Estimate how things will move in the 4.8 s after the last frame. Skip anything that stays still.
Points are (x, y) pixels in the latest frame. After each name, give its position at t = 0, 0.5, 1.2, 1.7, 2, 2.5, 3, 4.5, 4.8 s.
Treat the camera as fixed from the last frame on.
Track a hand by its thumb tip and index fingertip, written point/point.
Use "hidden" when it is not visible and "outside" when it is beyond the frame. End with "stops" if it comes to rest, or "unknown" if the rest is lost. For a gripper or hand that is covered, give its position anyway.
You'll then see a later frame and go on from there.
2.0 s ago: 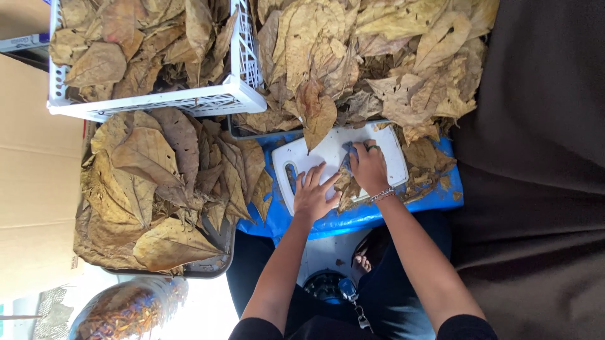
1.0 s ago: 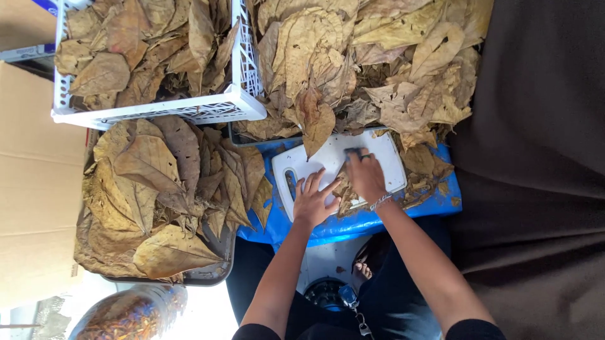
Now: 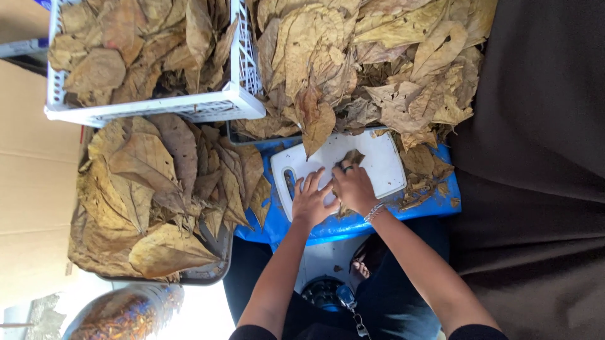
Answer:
small blue cloth: (338, 170) (341, 173) (358, 157) (353, 158) (343, 170) (352, 166) (347, 170) hidden hidden
torn narrow brown leaf: (350, 170) (350, 166) (347, 183) (345, 182) (346, 177) (345, 181) (347, 166) (356, 181) (356, 182)
left hand: (337, 199)/(333, 183) (339, 199)/(335, 180) (338, 199)/(337, 178) (338, 198)/(336, 179) (337, 199)/(336, 180) (339, 198)/(336, 179) (338, 198)/(335, 180) (327, 186)/(322, 188) (326, 186)/(323, 188)
right hand: (335, 182)/(334, 171) (337, 186)/(336, 174) (355, 166)/(357, 155) (353, 167)/(355, 157) (342, 179)/(342, 169) (352, 173)/(352, 166) (347, 176)/(346, 169) (344, 212)/(342, 201) (339, 205)/(343, 198)

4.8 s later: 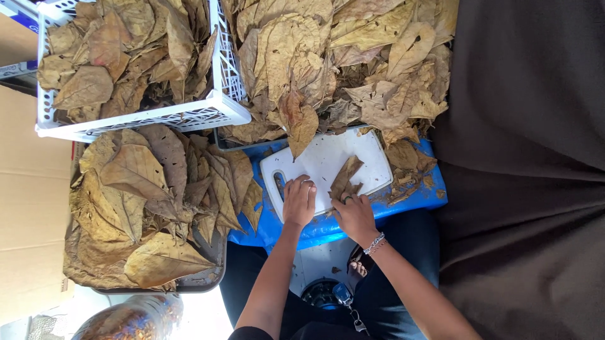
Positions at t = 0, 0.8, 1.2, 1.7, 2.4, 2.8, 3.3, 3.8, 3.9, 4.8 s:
small blue cloth: hidden (331, 223) (345, 217) (346, 219) (266, 211) (193, 204) (362, 114) (309, 70) (310, 70) (335, 3)
torn narrow brown leaf: (345, 181) (351, 197) (378, 226) (378, 225) (140, 165) (83, 145) stops
crinkled tan leaf with ragged end: (291, 54) (291, 54) (291, 54) (291, 54) (291, 54) (291, 54) (291, 54) (284, 50) (284, 50) (313, 3)
left hand: (315, 187)/(312, 189) (327, 194)/(316, 180) (327, 193)/(316, 181) (323, 191)/(315, 182) (319, 190)/(311, 182) (320, 189)/(312, 178) (320, 186)/(313, 179) stops
right hand: (329, 204)/(332, 197) (318, 225)/(322, 221) (334, 218)/(338, 208) (342, 218)/(347, 204) (148, 205)/(119, 207) (183, 202)/(174, 204) (358, 99)/(352, 95) (304, 50)/(309, 37) (303, 49)/(310, 36) outside

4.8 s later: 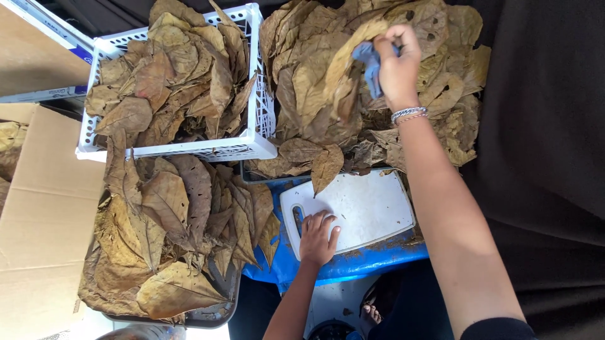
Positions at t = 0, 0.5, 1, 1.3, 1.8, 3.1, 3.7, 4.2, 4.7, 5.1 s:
small blue cloth: (371, 64) (402, 30) (445, 146) (410, 224) (388, 224) (356, 207) (371, 195) (370, 202) (370, 202) (351, 211)
crinkled tan leaf with ragged end: (348, 59) (357, 36) (419, 84) (380, 194) (359, 209) (360, 210) (354, 213) (353, 216) (354, 214) (365, 205)
left hand: (338, 228)/(334, 219) (338, 227)/(334, 218) (338, 229)/(335, 222) (329, 227)/(331, 217) (344, 234)/(341, 228) (341, 234)/(333, 236) (342, 233)/(335, 235) (342, 235)/(334, 238) (343, 234)/(336, 230) (343, 235)/(333, 231)
right hand: (381, 36)/(382, 40) outside (460, 105)/(462, 115) (411, 201)/(411, 203) (391, 208)/(396, 201) (357, 218)/(352, 207) (367, 204)/(365, 193) (370, 207)/(364, 200) (368, 210)/(365, 201) (352, 216)/(349, 206)

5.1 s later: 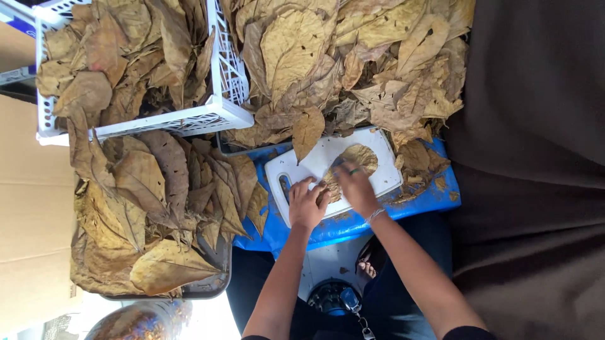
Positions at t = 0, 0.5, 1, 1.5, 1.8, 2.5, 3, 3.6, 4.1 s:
small blue cloth: (337, 169) (339, 164) (345, 162) (341, 165) (333, 170) (338, 163) (339, 167) (355, 154) (340, 176)
crinkled tan leaf with ragged end: (354, 162) (355, 162) (353, 165) (355, 164) (357, 164) (354, 162) (355, 163) (341, 173) (352, 166)
right hand: (339, 174)/(335, 164) (337, 173)/(332, 164) (340, 169)/(338, 161) (344, 168)/(338, 158) (332, 175)/(323, 169) (339, 171)/(333, 164) (341, 177)/(335, 169) (351, 156)/(348, 154) (343, 181)/(334, 168)

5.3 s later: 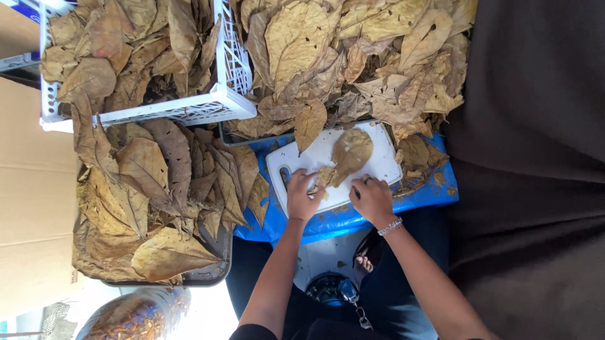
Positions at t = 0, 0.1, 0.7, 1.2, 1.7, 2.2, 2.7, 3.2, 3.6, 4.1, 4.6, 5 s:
small blue cloth: (356, 193) (358, 191) (325, 168) (344, 154) (343, 164) (333, 178) (326, 165) (319, 177) (333, 152) (326, 169) (322, 169) (321, 165)
crinkled tan leaf with ragged end: (348, 156) (348, 155) (349, 153) (349, 157) (335, 155) (326, 155) (333, 150) (336, 154) (331, 160) (338, 155) stops
left hand: (322, 184)/(317, 174) (322, 186)/(320, 177) (327, 187)/(319, 185) (331, 189)/(322, 184) (323, 186)/(323, 181) (326, 189)/(327, 181) (331, 190)/(326, 187) stops
right hand: (350, 186)/(353, 186) (353, 187)/(355, 187) (323, 182)/(323, 173) (344, 163)/(341, 155) (341, 163)/(342, 156) (331, 171)/(331, 165) (329, 173)/(325, 164) (324, 177)/(316, 171) (330, 165)/(326, 161) (327, 176)/(319, 170) (323, 176)/(319, 171) (323, 171)/(319, 165)

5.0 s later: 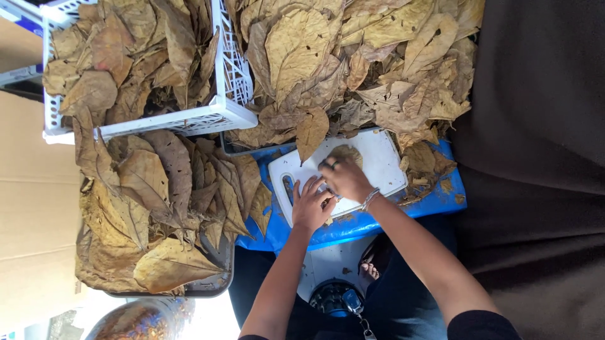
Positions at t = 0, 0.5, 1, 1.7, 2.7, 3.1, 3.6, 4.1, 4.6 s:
small blue cloth: (325, 171) (328, 173) (335, 169) (367, 179) stops
crinkled tan leaf with ragged end: (343, 159) (342, 158) (341, 159) (340, 171) (70, 160) (84, 164) (90, 172) stops
yellow oval leaf with small holes: (299, 48) (299, 48) (299, 48) (299, 48) (299, 48) (299, 48) (299, 48) (300, 47) (308, 65)
left hand: (335, 198)/(330, 198) (334, 196)/(329, 197) (335, 196)/(329, 196) (332, 191)/(329, 192) (118, 184)/(106, 180) (138, 169)/(126, 166) (302, 101)/(283, 91) (290, 87)/(274, 86) (288, 105)/(287, 108)
right hand: (327, 177)/(323, 171) (328, 179)/(324, 175) (334, 179)/(331, 176) (360, 183)/(363, 181) (362, 185)/(363, 178) stops

